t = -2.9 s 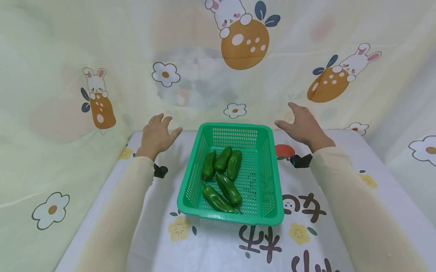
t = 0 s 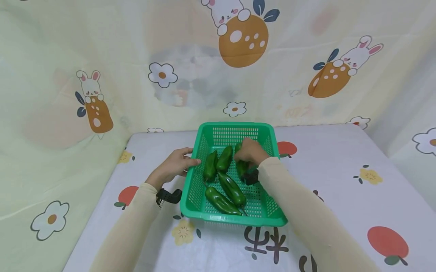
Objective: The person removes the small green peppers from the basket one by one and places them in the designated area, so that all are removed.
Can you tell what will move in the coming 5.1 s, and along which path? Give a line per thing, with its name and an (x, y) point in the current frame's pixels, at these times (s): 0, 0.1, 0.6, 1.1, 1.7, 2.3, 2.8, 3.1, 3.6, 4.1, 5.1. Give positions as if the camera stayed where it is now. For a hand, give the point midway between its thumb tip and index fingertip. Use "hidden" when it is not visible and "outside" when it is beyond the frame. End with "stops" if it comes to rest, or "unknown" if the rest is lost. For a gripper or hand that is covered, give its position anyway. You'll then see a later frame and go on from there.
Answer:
small green pepper: (241, 162) (241, 161) (249, 150) (267, 143) (288, 144) (295, 150) (296, 156) (295, 158) (294, 160) (295, 161) (296, 165)
right hand: (245, 156) (246, 154) (253, 145) (269, 135) (289, 136) (296, 143) (298, 149) (297, 151) (297, 153) (297, 153) (293, 140)

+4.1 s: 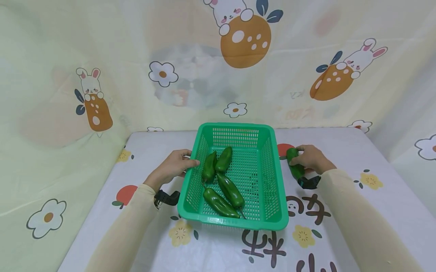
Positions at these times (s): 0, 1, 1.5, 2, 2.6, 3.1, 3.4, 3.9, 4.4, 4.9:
small green pepper: (231, 192) (231, 192) (231, 192) (231, 192) (231, 191) (231, 190) (231, 187) (239, 174) (255, 159) (281, 151)
right hand: (298, 156) (294, 143) (266, 138) (242, 155) (234, 178) (235, 190) (235, 184) (243, 173) (258, 156) (282, 149)

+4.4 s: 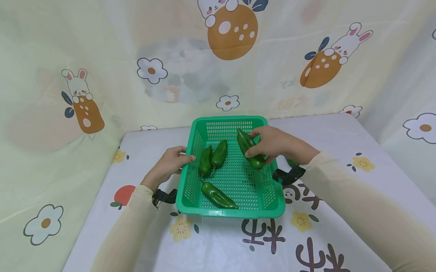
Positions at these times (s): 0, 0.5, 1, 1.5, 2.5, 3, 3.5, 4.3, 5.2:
small green pepper: (250, 150) (275, 140) (291, 135) (301, 136) (305, 143) (306, 147) stops
right hand: (253, 147) (276, 139) (293, 133) (304, 134) (310, 142) (311, 146) (310, 148) (312, 146) (289, 125)

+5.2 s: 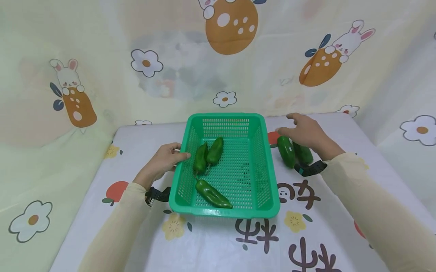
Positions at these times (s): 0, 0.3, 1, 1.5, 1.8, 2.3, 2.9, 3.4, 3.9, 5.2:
small green pepper: (215, 151) (215, 151) (215, 151) (214, 154) (216, 154) (221, 154) (225, 151) (233, 137) (256, 128) (313, 135)
right hand: (286, 124) (258, 119) (226, 137) (222, 148) (221, 149) (223, 151) (230, 144) (236, 129) (257, 120) (313, 130)

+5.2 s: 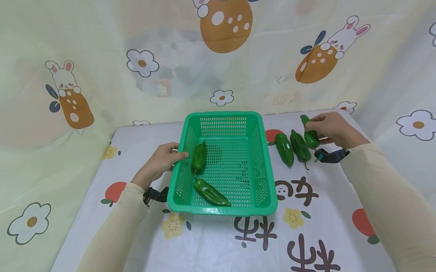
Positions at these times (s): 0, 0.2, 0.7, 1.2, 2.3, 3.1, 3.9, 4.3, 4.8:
small green pepper: (310, 132) (313, 134) (316, 138) (317, 142) (316, 145) stops
right hand: (311, 127) (314, 129) (318, 133) (320, 137) (319, 141) (282, 117) (214, 177) (211, 186) (213, 190)

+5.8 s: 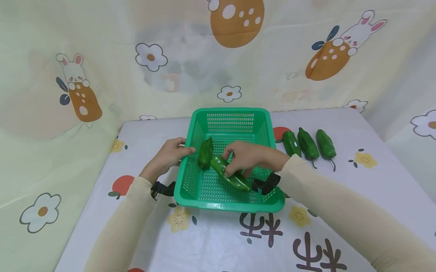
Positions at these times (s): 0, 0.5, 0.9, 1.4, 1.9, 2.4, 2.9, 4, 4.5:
long green pepper: (229, 175) (245, 166) (261, 164) (280, 164) (296, 169) (304, 180) (306, 191) (305, 193) (308, 194)
right hand: (232, 169) (249, 160) (263, 157) (282, 156) (299, 159) (307, 170) (309, 182) (309, 185) (311, 173)

